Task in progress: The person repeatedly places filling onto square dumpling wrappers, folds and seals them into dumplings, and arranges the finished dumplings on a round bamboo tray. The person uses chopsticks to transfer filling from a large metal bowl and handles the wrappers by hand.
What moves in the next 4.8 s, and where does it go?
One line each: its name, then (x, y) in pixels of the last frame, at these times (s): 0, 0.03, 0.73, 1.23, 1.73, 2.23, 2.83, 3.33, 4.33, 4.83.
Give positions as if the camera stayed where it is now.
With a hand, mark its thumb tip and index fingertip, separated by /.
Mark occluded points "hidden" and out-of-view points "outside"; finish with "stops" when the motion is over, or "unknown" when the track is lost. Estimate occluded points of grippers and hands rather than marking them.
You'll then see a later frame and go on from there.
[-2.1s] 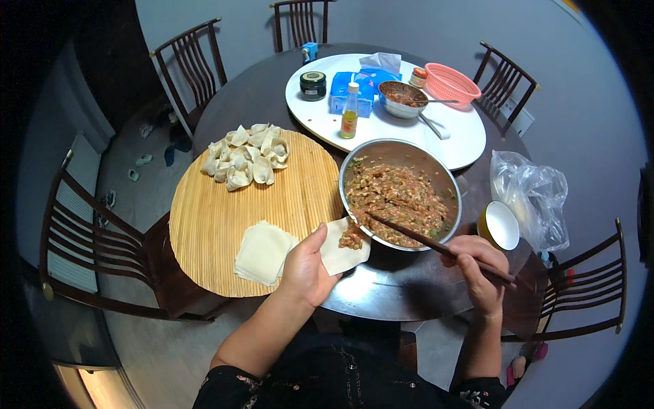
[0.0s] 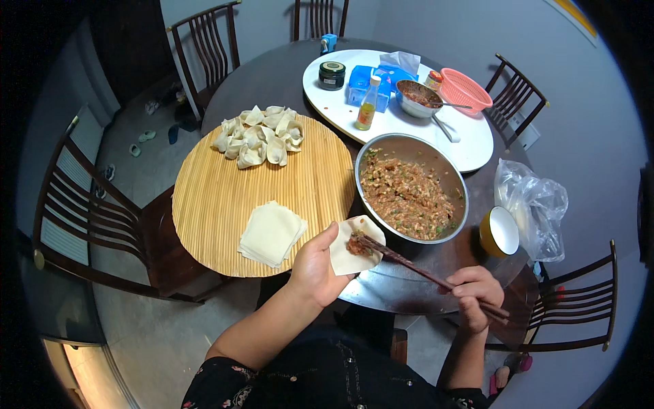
pair of dark wooden chopsticks: (434, 278) (435, 277) (439, 276) (438, 281) (467, 229) stops
square dumpling wrapper: (356, 245) (355, 246) (363, 263) (360, 263) (366, 282) (386, 280) (390, 267) (383, 268) (389, 274) (384, 275)
left hand: (334, 223)/(361, 219) (334, 225)/(361, 221) (341, 235)/(374, 234) (333, 234)/(366, 232) (346, 249)/(378, 252) (362, 246)/(394, 248) (366, 250)/(396, 242) (355, 238)/(383, 226) (355, 241)/(399, 242) (348, 244)/(391, 239)
right hand: (458, 301)/(452, 292) (465, 298)/(456, 291) (494, 276)/(476, 279) (493, 278)/(475, 280) (477, 242)/(480, 219) (500, 223)/(496, 232) (377, 330)/(383, 306) (421, 335)/(423, 324) (443, 356)/(437, 334) (381, 366)/(387, 340)

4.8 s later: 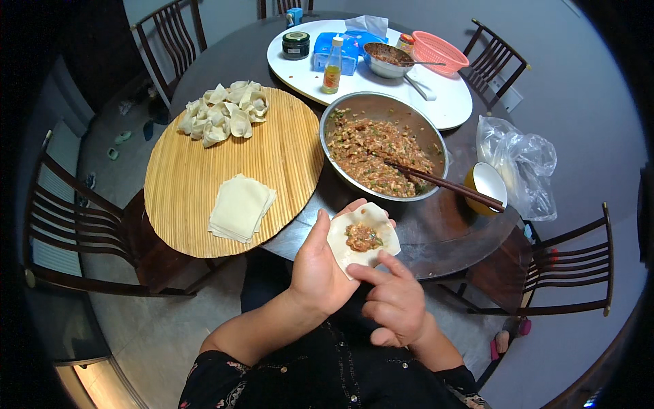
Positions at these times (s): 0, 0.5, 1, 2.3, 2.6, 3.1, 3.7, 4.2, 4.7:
square dumpling wrapper: (363, 239) (359, 238) (363, 234) (356, 232) (360, 227) (360, 237) (375, 244) (375, 243) (379, 252)
left hand: (320, 209)/(367, 200) (314, 210)/(363, 199) (319, 216)/(365, 201) (321, 207)/(363, 192) (358, 237)/(364, 198) (364, 246)/(366, 207) (360, 249)/(357, 243) (363, 243)/(359, 238) (365, 244)/(360, 239)
right hand: (367, 341)/(373, 312) (367, 283)/(375, 269) (377, 253)/(384, 245) (367, 269)/(368, 265) (387, 231)/(396, 227) (380, 232)/(392, 223) (389, 241)/(391, 242) (381, 251)/(385, 243) (376, 256)/(384, 251)

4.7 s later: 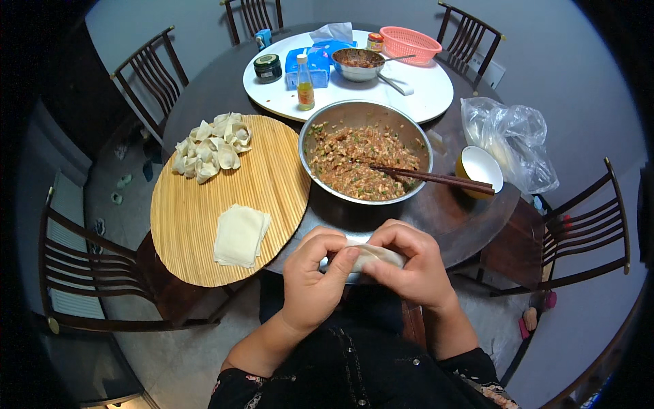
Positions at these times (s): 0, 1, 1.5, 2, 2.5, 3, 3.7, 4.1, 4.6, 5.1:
square dumpling wrapper: (371, 257) (365, 258) (360, 259) (337, 237) (334, 235) (343, 244) (344, 237) (341, 234) (342, 231) (337, 244)
left hand: (355, 252)/(351, 247) (363, 255)/(362, 255) (360, 254)/(360, 252) (332, 231)/(337, 231) (321, 227)/(329, 220) (325, 225)/(333, 223) (340, 231)/(339, 219) (337, 229)/(340, 219) (330, 220)/(331, 216) (331, 232)/(333, 226)
right hand: (368, 261)/(376, 255) (382, 254)/(386, 257) (378, 248)/(378, 246) (360, 263)/(352, 248) (350, 264)/(354, 273) (362, 247)/(370, 243) (359, 243)/(363, 240) (357, 236)/(353, 229) (353, 234)/(364, 214) (350, 242)/(352, 236)

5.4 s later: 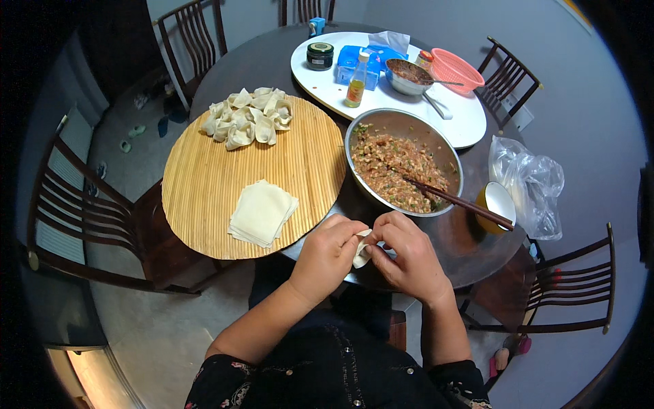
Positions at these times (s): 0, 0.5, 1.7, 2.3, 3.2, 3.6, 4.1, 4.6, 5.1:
square dumpling wrapper: (363, 248) (358, 245) (299, 215) (312, 112) stops
left hand: (356, 237)/(362, 227) (354, 237)/(356, 233) (296, 199)/(300, 204) (306, 111)/(305, 118) (292, 92)/(293, 89) (283, 113)/(291, 106) (307, 115)/(303, 110) (290, 117)/(299, 116) (312, 110)/(308, 110)
right hand: (374, 246)/(379, 239) (373, 238)/(374, 230) (357, 233)/(333, 224) (348, 254)/(337, 248) (345, 258)/(336, 253) stops

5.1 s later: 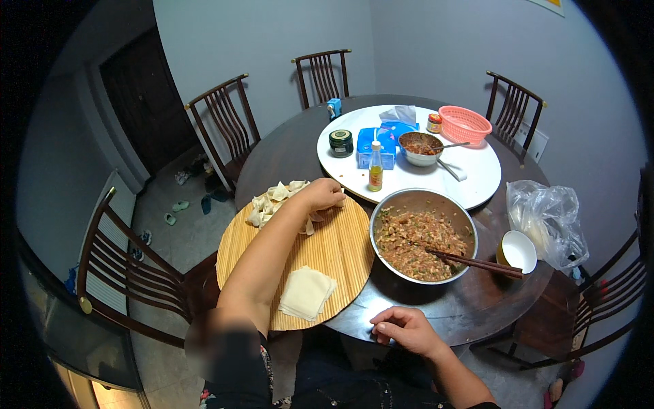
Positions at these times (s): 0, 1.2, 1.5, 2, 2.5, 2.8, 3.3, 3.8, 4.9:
square dumpling wrapper: (307, 291) (307, 291) (307, 291) (311, 293) (311, 293) (316, 285) (316, 286) (345, 275) (271, 266)
square dumpling wrapper: hidden hidden hidden hidden hidden (304, 280) (333, 309) (313, 287) (307, 291)
left hand: (342, 197)/(339, 195) (333, 202)/(338, 200) (334, 206)/(330, 196) (310, 277)/(307, 270) (308, 284)/(305, 279) (294, 267)/(305, 272) (318, 310)/(326, 293) (306, 299)/(305, 292) (248, 262)/(265, 247)
right hand: (378, 326)/(370, 322) (379, 325)/(372, 322) (385, 325)/(379, 319) (366, 317)/(365, 307) (320, 287)/(324, 279) (322, 276)/(322, 278) (327, 265)/(327, 266) (351, 261)/(347, 261) (305, 259)/(296, 232)

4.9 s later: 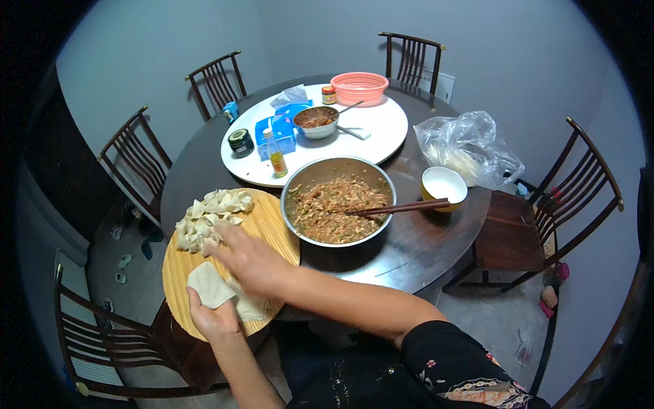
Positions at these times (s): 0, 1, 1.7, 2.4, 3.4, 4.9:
pair of dark wooden chopsticks: (399, 208) (396, 209) (378, 221) (391, 226) (370, 265) (391, 212)
square dumpling wrapper: (211, 284) (315, 280) (306, 279) (314, 274) (307, 275) (315, 282)
left hand: (189, 288)/(199, 268) (287, 269)/(310, 257) (281, 271)/(301, 258) (289, 265)/(310, 251) (280, 269)/(300, 250) (284, 272)/(299, 255)
right hand: (232, 265)/(215, 242) (402, 203)/(396, 200) (387, 208)/(380, 219) (431, 203)/(413, 217) (417, 260)/(407, 260) (399, 220)/(393, 205)

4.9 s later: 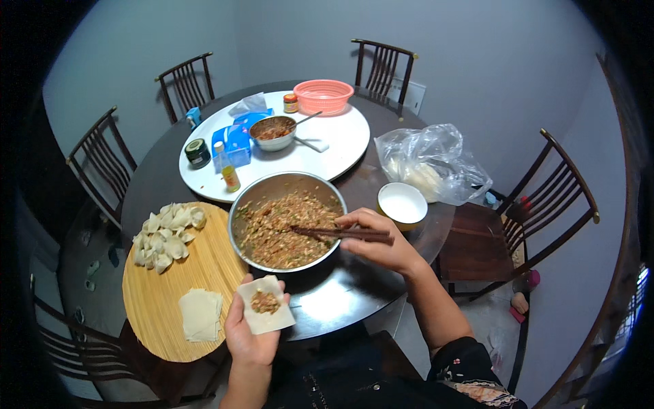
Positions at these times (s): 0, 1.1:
square dumpling wrapper: (266, 304) (287, 306)
left hand: (234, 293)/(249, 275) (259, 292)/(278, 272)
right hand: (353, 241)/(347, 225) (295, 355)/(300, 336)

